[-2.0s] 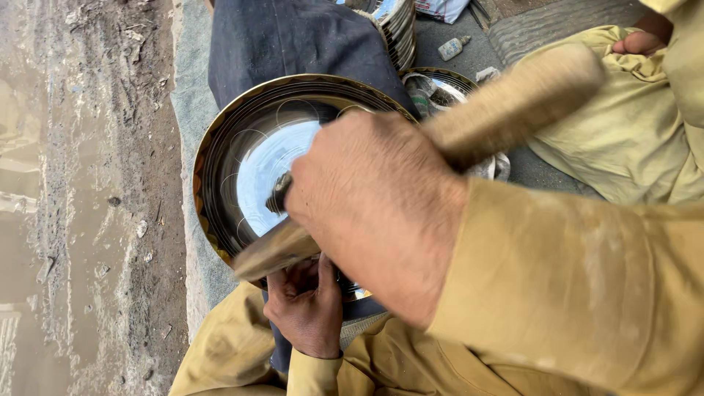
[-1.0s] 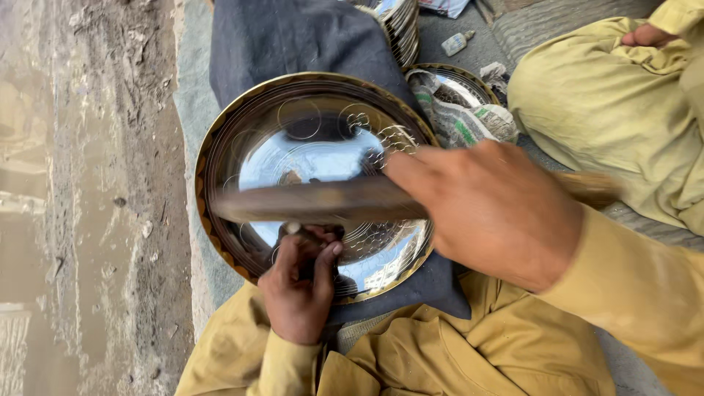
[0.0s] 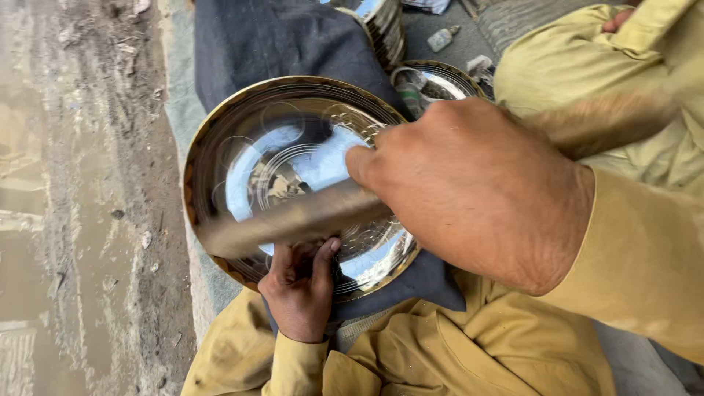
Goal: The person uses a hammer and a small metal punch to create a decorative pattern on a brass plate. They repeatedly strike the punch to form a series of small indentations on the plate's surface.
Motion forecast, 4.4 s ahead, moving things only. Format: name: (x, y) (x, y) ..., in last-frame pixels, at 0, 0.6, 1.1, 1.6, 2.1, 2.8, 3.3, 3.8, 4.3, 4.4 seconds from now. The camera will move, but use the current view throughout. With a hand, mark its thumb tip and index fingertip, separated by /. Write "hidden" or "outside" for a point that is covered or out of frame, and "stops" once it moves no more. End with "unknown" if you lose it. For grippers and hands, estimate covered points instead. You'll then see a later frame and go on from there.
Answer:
wooden mallet stick: (435, 176) (458, 214) (485, 191) (516, 248) (529, 278) (510, 212) (445, 184) (498, 214) (493, 281) (496, 293)
small metal punch: (257, 263) (232, 278) (291, 243) (391, 221) (412, 238) (380, 217) (316, 219) (385, 221) (422, 249) (423, 259)
shiny engraved brass plate: (305, 189) (328, 201) (327, 204) (318, 204) (327, 196) (324, 192) (321, 194) (318, 201) (325, 197) (323, 198)
left hand: (330, 242)/(313, 240) (274, 282)/(237, 256) (322, 271)/(297, 228) (374, 245)/(391, 213) (387, 252)/(415, 226) (370, 239)/(377, 205) (337, 242)/(325, 203) (378, 249)/(388, 211) (392, 259)/(426, 239) (390, 263)/(428, 250)
right hand: (415, 195)/(395, 171) (438, 238)/(457, 207) (457, 223)/(483, 200) (510, 280)/(533, 239) (489, 300)/(512, 270) (502, 250)/(508, 223) (434, 214)/(450, 164) (498, 245)/(519, 205) (479, 302)/(497, 275) (470, 300)/(498, 283)

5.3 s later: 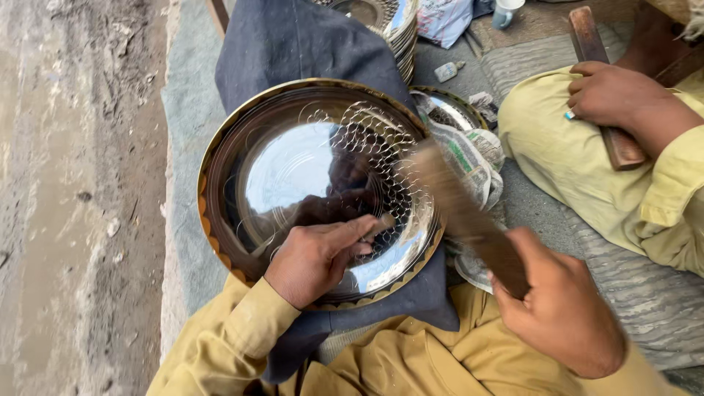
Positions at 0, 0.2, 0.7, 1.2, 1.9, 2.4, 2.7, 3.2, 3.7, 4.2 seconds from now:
wooden mallet stick: (484, 242) (454, 220) (465, 215) (468, 297) (476, 271) (420, 213) (403, 210) (460, 203) (470, 274) (463, 229)
small metal punch: (377, 227) (335, 222) (369, 224) (386, 245) (381, 233) (325, 231) (332, 227) (344, 221) (382, 236) (356, 232)
left hand: (355, 244)/(375, 217) (347, 242)/(342, 218) (366, 250)/(372, 211) (368, 262)/(393, 236) (364, 255)/(385, 225) (337, 250)/(328, 224) (330, 249)/(307, 237) (352, 248)/(351, 212) (364, 256)/(381, 228) (360, 256)/(363, 223)
right hand: (494, 281)/(500, 248) (491, 250)/(474, 205) (499, 252)/(487, 191) (478, 324)/(488, 279) (486, 297)/(492, 269) (450, 233)/(430, 192) (402, 221)/(396, 201) (486, 236)/(472, 172) (484, 302)/(487, 257) (484, 270)/(480, 231)

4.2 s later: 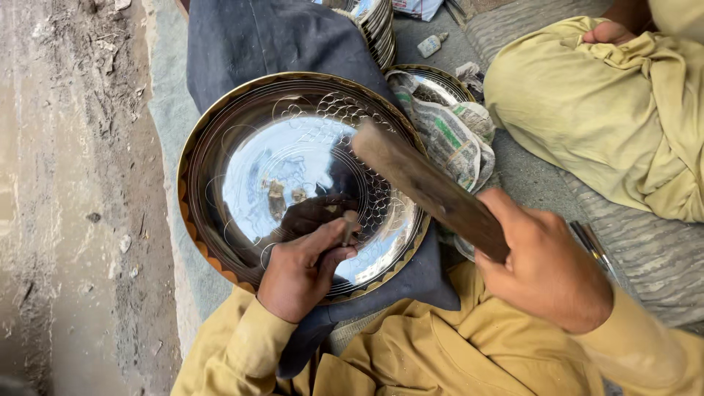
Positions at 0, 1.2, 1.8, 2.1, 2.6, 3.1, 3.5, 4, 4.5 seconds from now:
wooden mallet stick: (456, 215) (467, 236) (478, 312) (486, 304) (498, 287) (458, 264) (438, 212) (467, 229) (462, 302)
small metal punch: (348, 228) (352, 235) (393, 263) (385, 241) (375, 242) (362, 239) (328, 232) (353, 235) (387, 264)
left hand: (354, 252)/(353, 218) (358, 254)/(351, 218) (365, 269)/(397, 256) (372, 269)/(396, 243) (363, 269)/(385, 231) (359, 260)/(362, 224) (347, 256)/(332, 223) (359, 262)/(353, 222) (370, 278)/(400, 256)
right hand: (482, 256)/(474, 216) (512, 255)/(485, 217) (453, 318)/(472, 296) (451, 314)/(480, 294) (480, 309)/(503, 281) (472, 285)/(468, 248) (477, 233)/(447, 194) (504, 258)/(471, 207) (464, 318)/(476, 293)

